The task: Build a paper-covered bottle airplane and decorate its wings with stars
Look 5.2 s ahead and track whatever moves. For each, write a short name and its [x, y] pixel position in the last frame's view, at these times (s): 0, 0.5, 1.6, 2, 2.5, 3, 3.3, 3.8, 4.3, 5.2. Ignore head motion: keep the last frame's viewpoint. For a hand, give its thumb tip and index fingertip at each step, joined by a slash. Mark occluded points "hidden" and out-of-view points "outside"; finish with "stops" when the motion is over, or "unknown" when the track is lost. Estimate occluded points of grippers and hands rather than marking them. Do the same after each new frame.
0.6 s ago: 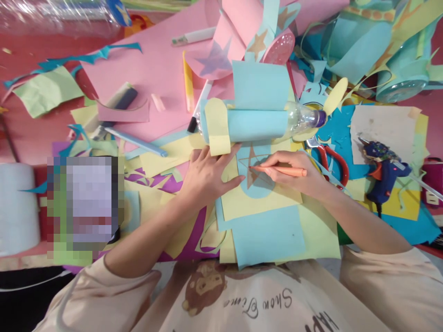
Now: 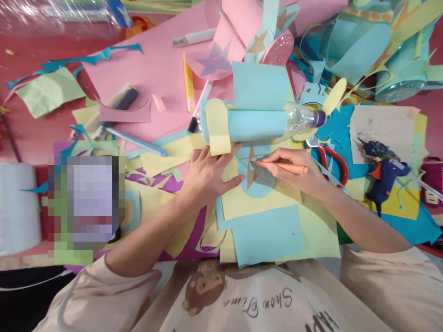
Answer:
right hand: [265, 168]/[264, 170] [268, 163]/[266, 165] [268, 166]/[268, 170] [269, 168]/[270, 172] [271, 160]/[269, 163] [266, 163]/[266, 163] [264, 166]/[265, 169] [268, 164]/[267, 167] [264, 172]/[267, 175] [265, 175]/[269, 179]

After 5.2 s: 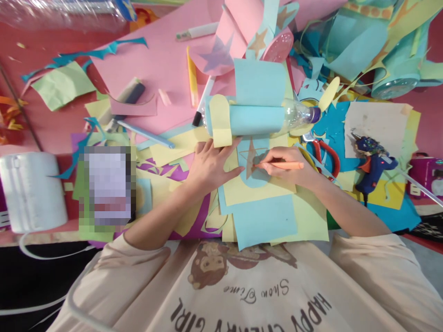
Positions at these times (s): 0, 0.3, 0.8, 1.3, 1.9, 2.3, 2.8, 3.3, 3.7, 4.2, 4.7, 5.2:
right hand: [262, 167]/[266, 170] [264, 156]/[266, 160] [265, 156]/[268, 160] [264, 162]/[269, 167] [263, 163]/[270, 169] [264, 165]/[272, 171] [264, 156]/[272, 163] [265, 164]/[271, 171] [265, 157]/[273, 166] [265, 162]/[271, 170] [268, 158]/[273, 166] [269, 158]/[274, 166]

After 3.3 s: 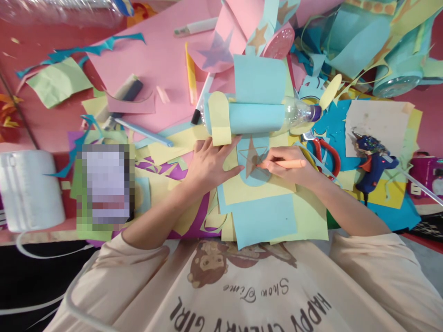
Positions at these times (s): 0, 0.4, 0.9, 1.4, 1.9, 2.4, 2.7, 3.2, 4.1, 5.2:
right hand: [264, 163]/[271, 170] [265, 156]/[272, 164] [265, 161]/[271, 169] [267, 157]/[273, 165] [268, 157]/[273, 165] [267, 155]/[262, 157] [257, 158]/[270, 163] [259, 160]/[275, 166] [261, 161]/[277, 166] [263, 163]/[279, 167]

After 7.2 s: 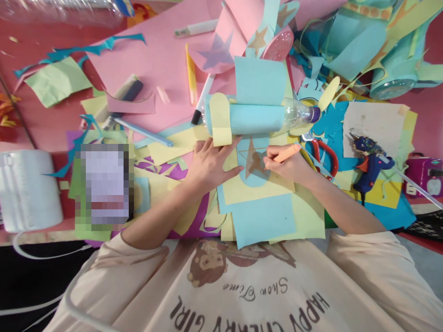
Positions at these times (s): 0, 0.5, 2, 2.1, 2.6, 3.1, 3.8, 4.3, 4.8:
orange marker pen: [284, 155] [286, 156] [285, 155] [285, 155] [286, 156] [282, 160] [271, 159] [273, 157] [266, 158]
right hand: [265, 161]/[280, 166] [264, 155]/[279, 162] [265, 159]/[280, 164] [264, 157]/[279, 163] [261, 155]/[276, 163] [262, 162]/[256, 161] [260, 162]/[251, 156] [261, 158]/[259, 156] [255, 163]/[250, 157]

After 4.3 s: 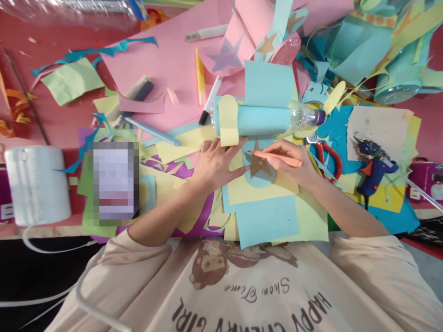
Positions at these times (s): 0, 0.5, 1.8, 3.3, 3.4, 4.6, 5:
right hand: [267, 159]/[264, 157] [261, 163]/[256, 158] [264, 162]/[258, 161] [266, 158]/[265, 160] [266, 158]/[265, 160] [269, 156]/[270, 161] [268, 160]/[270, 166]

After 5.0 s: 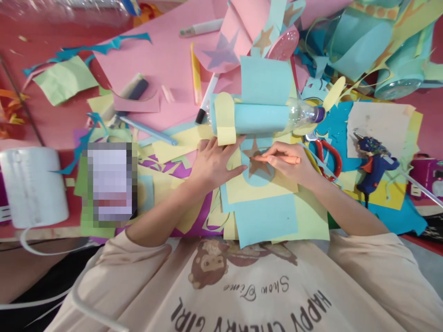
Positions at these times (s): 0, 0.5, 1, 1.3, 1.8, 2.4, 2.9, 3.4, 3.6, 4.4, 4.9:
orange marker pen: [278, 160] [280, 155] [274, 160] [288, 150] [276, 159] [289, 151] stops
right hand: [266, 159]/[269, 164] [268, 153]/[270, 159] [263, 159]/[261, 161] [278, 147]/[267, 145] [262, 164]/[255, 159] [273, 149]/[269, 151] [269, 152]/[268, 156] [270, 153]/[273, 160] [271, 153]/[274, 160] [268, 150]/[269, 154] [271, 151]/[274, 158]

